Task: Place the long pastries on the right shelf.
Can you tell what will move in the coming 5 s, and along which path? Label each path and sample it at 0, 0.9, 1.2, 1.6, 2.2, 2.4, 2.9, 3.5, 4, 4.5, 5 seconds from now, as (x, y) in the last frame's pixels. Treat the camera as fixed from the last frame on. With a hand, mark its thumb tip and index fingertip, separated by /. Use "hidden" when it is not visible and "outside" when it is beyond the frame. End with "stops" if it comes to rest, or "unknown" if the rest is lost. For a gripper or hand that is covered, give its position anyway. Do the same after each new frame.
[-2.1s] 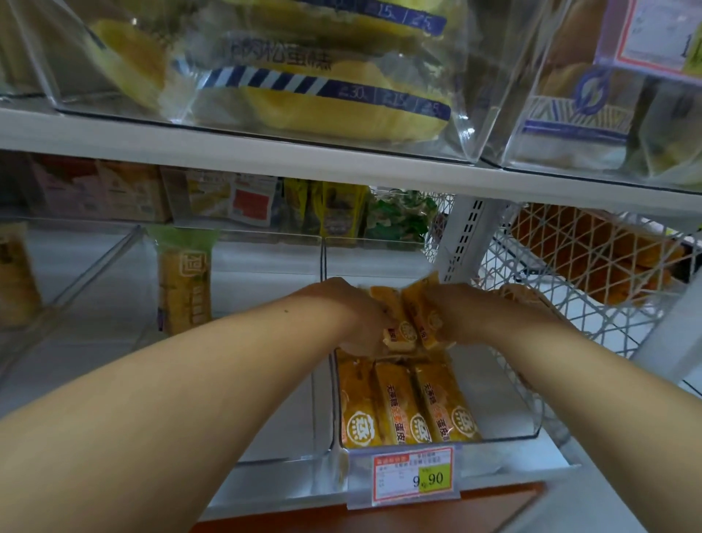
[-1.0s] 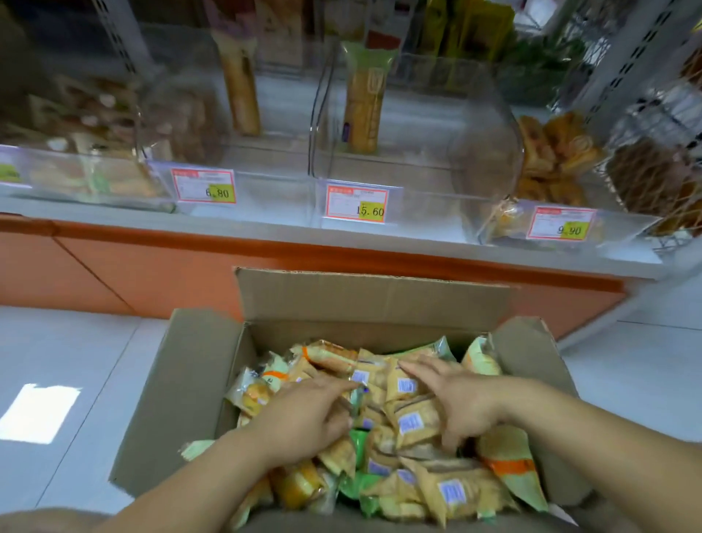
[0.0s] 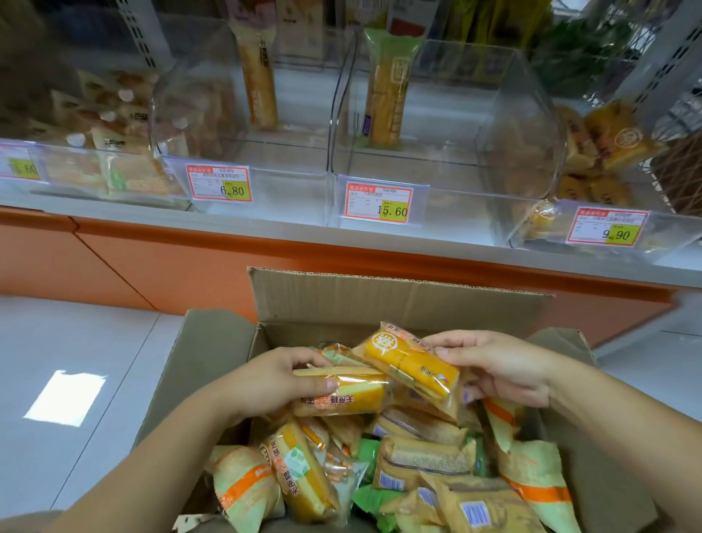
long yellow wrapped pastry: (410, 365) (438, 306) (503, 231) (657, 108) (565, 179) stops
long yellow wrapped pastry: (342, 391) (344, 361) (378, 330) (420, 232) (426, 223) (462, 207) outside (621, 183) (601, 185) (612, 178) (612, 178)
left hand: (337, 380)/(338, 374) (337, 344)/(345, 342) (372, 323)/(381, 313) (394, 221)/(396, 222) (402, 207)/(417, 216) (449, 191)/(459, 204) (637, 62)/(636, 72) (587, 137)/(569, 83) (586, 138)/(572, 83) (540, 233)/(539, 195) (437, 472)/(452, 447)
right hand: (437, 356)/(415, 349) (454, 328)/(446, 283) (559, 244)/(545, 195) (679, 92)/(698, 54) (550, 187)/(554, 138) (567, 164)/(586, 120) (696, 62)/(647, 73) (627, 172)/(637, 135) (601, 171)/(603, 142) (644, 134)/(630, 116) (536, 473)/(514, 456)

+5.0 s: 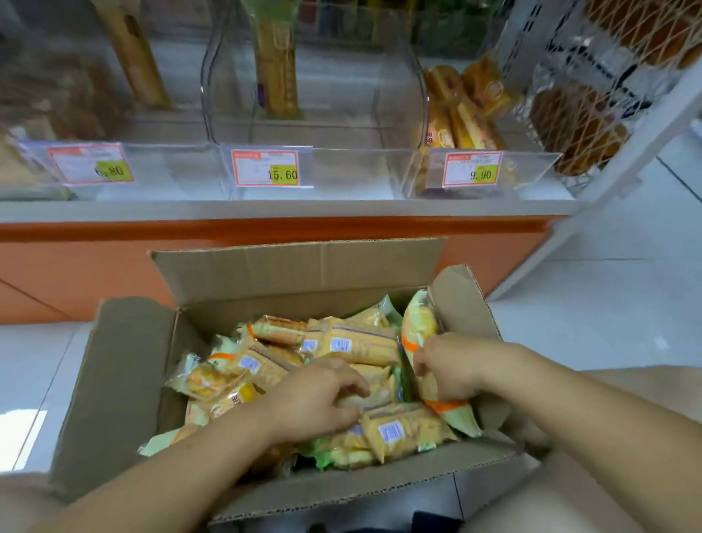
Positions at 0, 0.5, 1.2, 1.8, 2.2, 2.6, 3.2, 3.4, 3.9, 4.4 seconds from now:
long yellow wrapped pastry: (367, 385) (376, 389) (364, 332) (428, 202) (548, 88) (524, 128) (513, 134) (508, 136) (510, 127) (510, 127)
long yellow wrapped pastry: hidden hidden hidden hidden hidden hidden hidden hidden (357, 342) (335, 340)
left hand: (359, 406)/(373, 383) (351, 386)/(365, 351) (331, 303)/(345, 305) (408, 222)/(411, 202) (441, 111)/(436, 42) (438, 112)/(438, 48) (438, 113)/(440, 47) (438, 114)/(439, 51) (330, 307)/(343, 288) (318, 357)/(322, 318)
right hand: (439, 387)/(426, 379) (373, 393)/(362, 370) (367, 323)/(356, 313) (467, 177)/(458, 169) (532, 72)/(542, 26) (498, 101)/(500, 80) (531, 147)/(489, 104) (527, 151)/(492, 110) (399, 290)/(386, 283) (352, 353)/(347, 322)

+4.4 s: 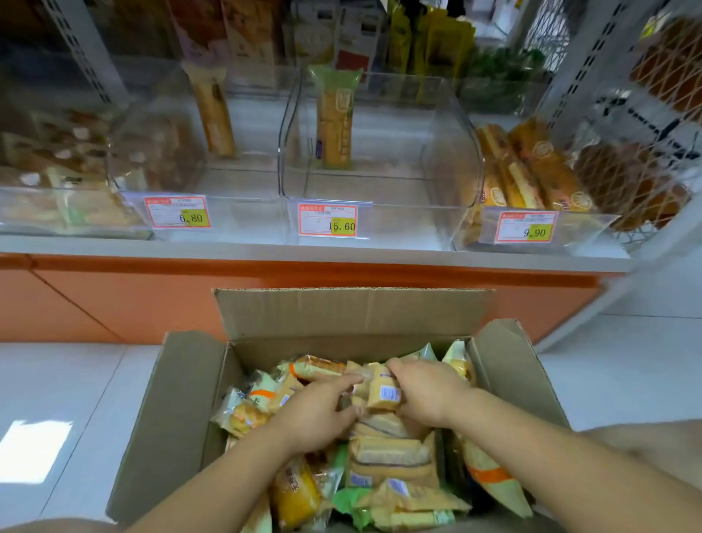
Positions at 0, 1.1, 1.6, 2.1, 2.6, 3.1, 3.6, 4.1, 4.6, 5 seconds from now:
long yellow wrapped pastry: (389, 423) (375, 410) (379, 386) (380, 373) (415, 355) (586, 142) (475, 128) (490, 122) (494, 116) (482, 124)
long yellow wrapped pastry: (380, 388) (323, 378) (320, 379) (329, 384) (366, 371) (455, 200) (442, 138) (460, 137) (575, 95) (509, 129)
left hand: (361, 404)/(365, 363) (335, 379)/(330, 354) (330, 382)/(333, 367) (340, 399)/(345, 371) (383, 394)/(379, 357) (478, 222)/(463, 200) (463, 129)/(435, 125) (477, 130)/(454, 119) (514, 95)/(504, 67) (501, 135)/(499, 120)
right hand: (394, 402)/(389, 369) (384, 414)/(386, 392) (402, 396)/(383, 373) (405, 355)/(409, 332) (419, 344)/(418, 336) (580, 159)/(604, 140) (485, 107)/(491, 103) (516, 77)/(503, 82) (566, 90)/(585, 99) (520, 121)/(521, 125)

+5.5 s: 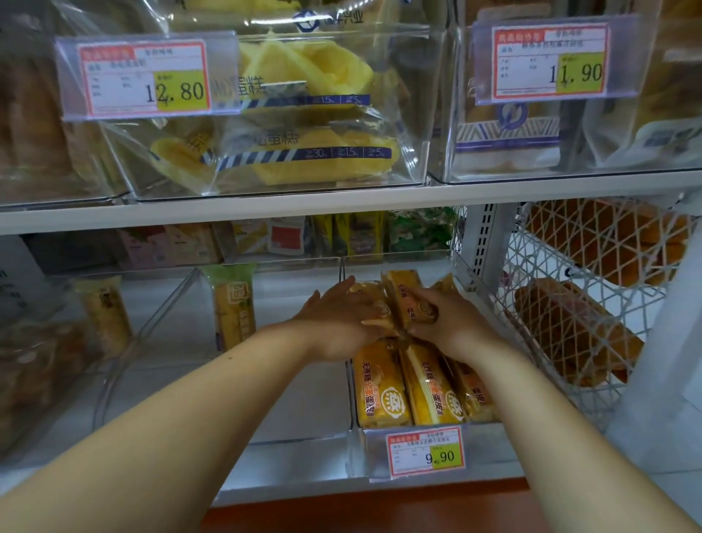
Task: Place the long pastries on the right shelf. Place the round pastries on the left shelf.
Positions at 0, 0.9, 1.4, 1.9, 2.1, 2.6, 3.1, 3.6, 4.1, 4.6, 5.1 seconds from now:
left hand: (387, 322)/(391, 298) outside outside outside outside outside outside outside outside outside outside
right hand: (405, 326)/(410, 284) outside outside outside outside outside outside outside outside outside outside

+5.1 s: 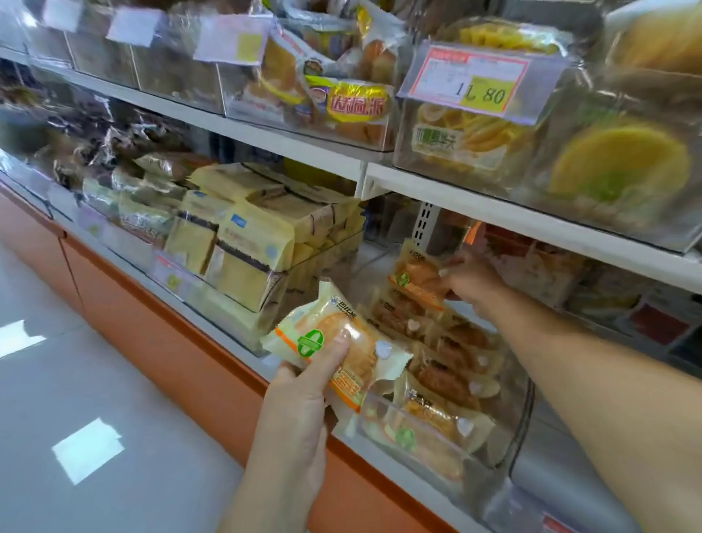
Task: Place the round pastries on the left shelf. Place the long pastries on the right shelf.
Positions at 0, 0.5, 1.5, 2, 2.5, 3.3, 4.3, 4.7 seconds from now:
round pastry in pale wrapper: (338, 346) (350, 338) (395, 292) (405, 295) stops
round pastry in pale wrapper: (422, 278) (412, 285) (390, 317) hidden hidden hidden hidden hidden
left hand: (351, 341)/(342, 331) (368, 331)/(347, 328) (386, 375)/(337, 325) (403, 385)/(361, 330) outside outside outside outside
right hand: (422, 284)/(437, 266) (416, 287)/(433, 264) (403, 297)/(403, 267) (447, 294)/(452, 256) outside outside outside outside

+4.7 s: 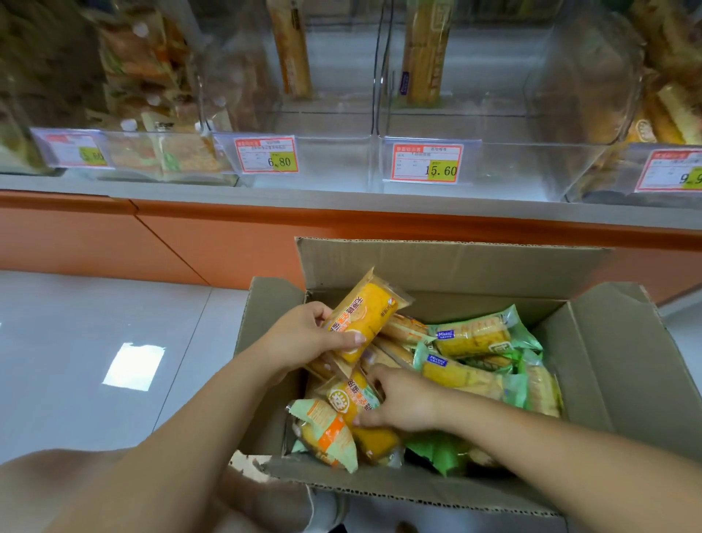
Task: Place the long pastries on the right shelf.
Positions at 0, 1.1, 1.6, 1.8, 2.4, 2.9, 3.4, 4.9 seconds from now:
long yellow wrapped pastry: (363, 314) (446, 296) (513, 239) (625, 100) outside outside (639, 17) outside
long yellow wrapped pastry: (362, 415) (504, 292) (572, 277) outside outside outside outside outside
left hand: (364, 340)/(342, 330) (460, 331)/(450, 301) (521, 285)/(505, 257) (609, 183)/(576, 160) (662, 54)/(620, 48) (649, 71)/(594, 67) (628, 84)/(594, 72) (659, 80)/(663, 11)
right hand: (349, 420)/(359, 380) (524, 291)/(519, 286) (573, 314)/(585, 263) outside outside outside (664, 41)/(670, 13) (676, 72)/(669, 60)

